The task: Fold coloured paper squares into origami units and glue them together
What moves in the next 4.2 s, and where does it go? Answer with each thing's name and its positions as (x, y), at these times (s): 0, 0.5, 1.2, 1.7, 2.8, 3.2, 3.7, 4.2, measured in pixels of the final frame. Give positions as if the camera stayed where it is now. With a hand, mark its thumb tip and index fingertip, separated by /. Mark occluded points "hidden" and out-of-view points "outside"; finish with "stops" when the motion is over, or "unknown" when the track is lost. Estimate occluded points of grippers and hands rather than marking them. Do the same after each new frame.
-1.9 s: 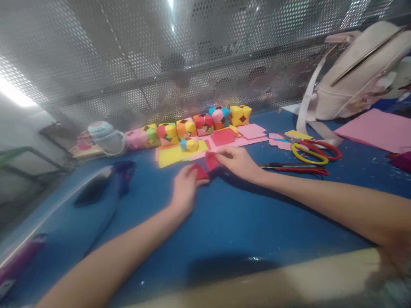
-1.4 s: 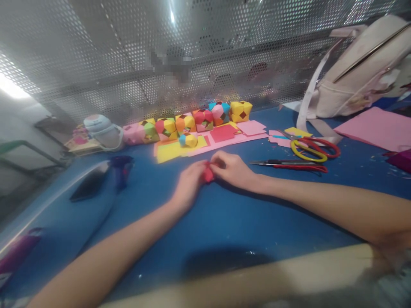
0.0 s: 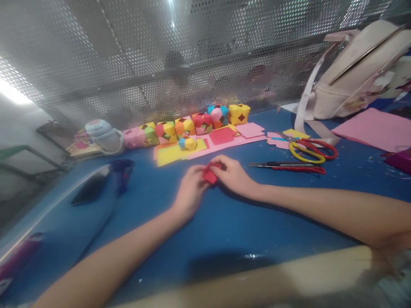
left hand: (208, 177)/(208, 170) (206, 174)/(205, 172) (203, 177)/(201, 172) (203, 177)/(204, 172) (205, 173)/(206, 174) (206, 173)/(206, 172) (204, 174)/(201, 171) (201, 174)/(200, 167)
right hand: (212, 168)/(209, 167) (209, 171)/(212, 171) (208, 176)/(211, 179) (208, 174)/(209, 177) (209, 167)/(210, 174) (210, 166)/(212, 174) (208, 172)/(210, 177) (210, 166)/(211, 174)

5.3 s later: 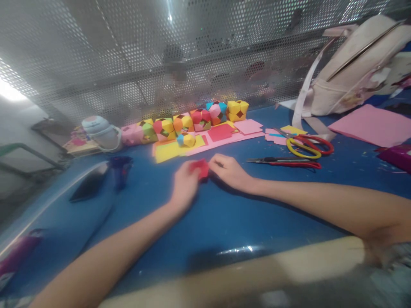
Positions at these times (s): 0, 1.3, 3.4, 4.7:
red folded paper unit: (201, 169) (207, 175) (206, 238) (185, 172)
blue hot glue gun: (119, 169) (119, 169) (153, 151) (199, 171)
left hand: (200, 170)/(200, 163) (206, 172)/(205, 170) (192, 231)/(211, 233) (183, 172)/(186, 169)
right hand: (210, 164)/(212, 171) (206, 168)/(207, 173) (151, 164)/(154, 167) (197, 178)/(202, 181)

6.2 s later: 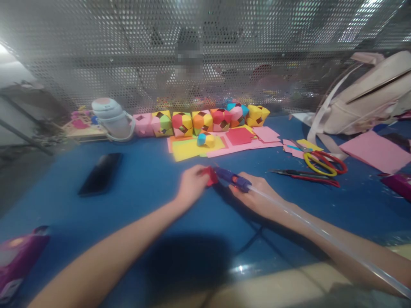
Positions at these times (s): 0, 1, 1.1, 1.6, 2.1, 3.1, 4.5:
red folded paper unit: (210, 176) (207, 174) (206, 174) (212, 180) (218, 189) (233, 205) (230, 201)
blue hot glue gun: (232, 180) (242, 176) (245, 175) (235, 173) (238, 171) stops
left hand: (208, 176)/(212, 175) (206, 174)/(208, 170) (207, 173)/(207, 169) (213, 180)/(213, 177) (220, 189)/(219, 186) (230, 195)/(230, 199) (225, 194)/(225, 195)
right hand: (232, 186)/(236, 189) (236, 183)/(237, 186) (236, 182)/(237, 188) (234, 177)/(230, 171) (242, 185)/(253, 187) (234, 199)/(235, 197) (237, 195)/(237, 198)

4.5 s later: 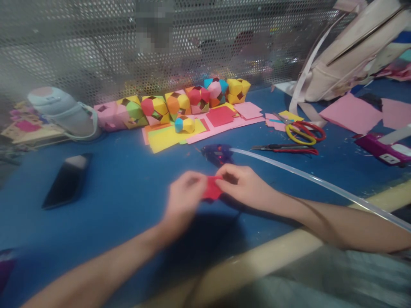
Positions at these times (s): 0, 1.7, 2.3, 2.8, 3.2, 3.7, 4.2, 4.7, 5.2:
red folded paper unit: (212, 188) (196, 172) (193, 170) (195, 172) (194, 172) (194, 172) (195, 172) (193, 170) (201, 179)
blue hot glue gun: (218, 154) (221, 157) (222, 168) (220, 171) (221, 170) (221, 170) (220, 170) (226, 160) (221, 157)
left hand: (206, 181)/(206, 183) (192, 164)/(192, 164) (190, 163)/(191, 164) (191, 165)/(193, 167) (190, 165)/(193, 167) (191, 165)/(193, 167) (191, 166)/(194, 167) (188, 164)/(189, 164) (198, 171)/(197, 173)
right hand: (217, 181)/(218, 183) (220, 167)/(222, 157) (218, 175)/(221, 175) (218, 176)/(220, 178) (219, 176)/(221, 178) (219, 177)/(222, 178) (219, 176)/(222, 178) (220, 167)/(215, 161) (220, 163)/(216, 157)

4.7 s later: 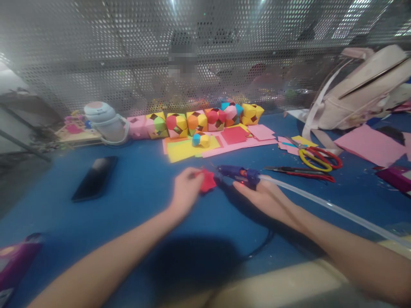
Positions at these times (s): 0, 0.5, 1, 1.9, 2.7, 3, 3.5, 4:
red folded paper unit: (207, 181) (215, 191) (209, 186) (210, 186) (225, 201) (228, 203) (229, 206) (227, 201)
blue hot glue gun: (241, 175) (235, 172) (238, 182) (236, 172) stops
left hand: (203, 175)/(204, 176) (212, 183)/(211, 184) (205, 179)/(206, 181) (207, 179)/(206, 179) (222, 192)/(221, 194) (222, 192)/(223, 196) (223, 193)/(225, 196) (221, 191)/(221, 193)
right hand: (235, 181)/(230, 176) (233, 177)/(229, 172) (233, 187)/(235, 188) (234, 175)/(229, 170) (228, 194)/(229, 194) (232, 194)/(229, 193) (233, 195)/(231, 199) (231, 193)/(229, 187)

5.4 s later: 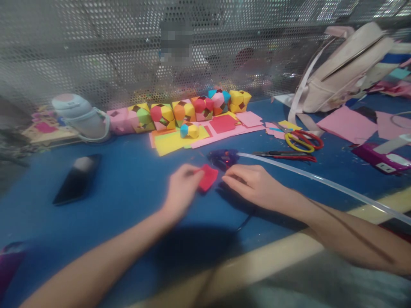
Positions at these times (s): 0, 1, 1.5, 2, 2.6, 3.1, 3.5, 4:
red folded paper unit: (207, 178) (197, 170) stops
blue hot glue gun: (223, 158) (231, 164) (225, 171) (225, 173) (225, 172) (225, 172) (227, 170) (231, 163)
left hand: (203, 173)/(201, 174) (193, 166)/(192, 166) stops
right hand: (225, 179)/(225, 184) (223, 170)/(223, 172) (221, 177)/(227, 179) (221, 178)/(227, 180) (222, 178)/(227, 181) (222, 178)/(228, 181) (222, 177)/(229, 180) (223, 169)/(220, 168)

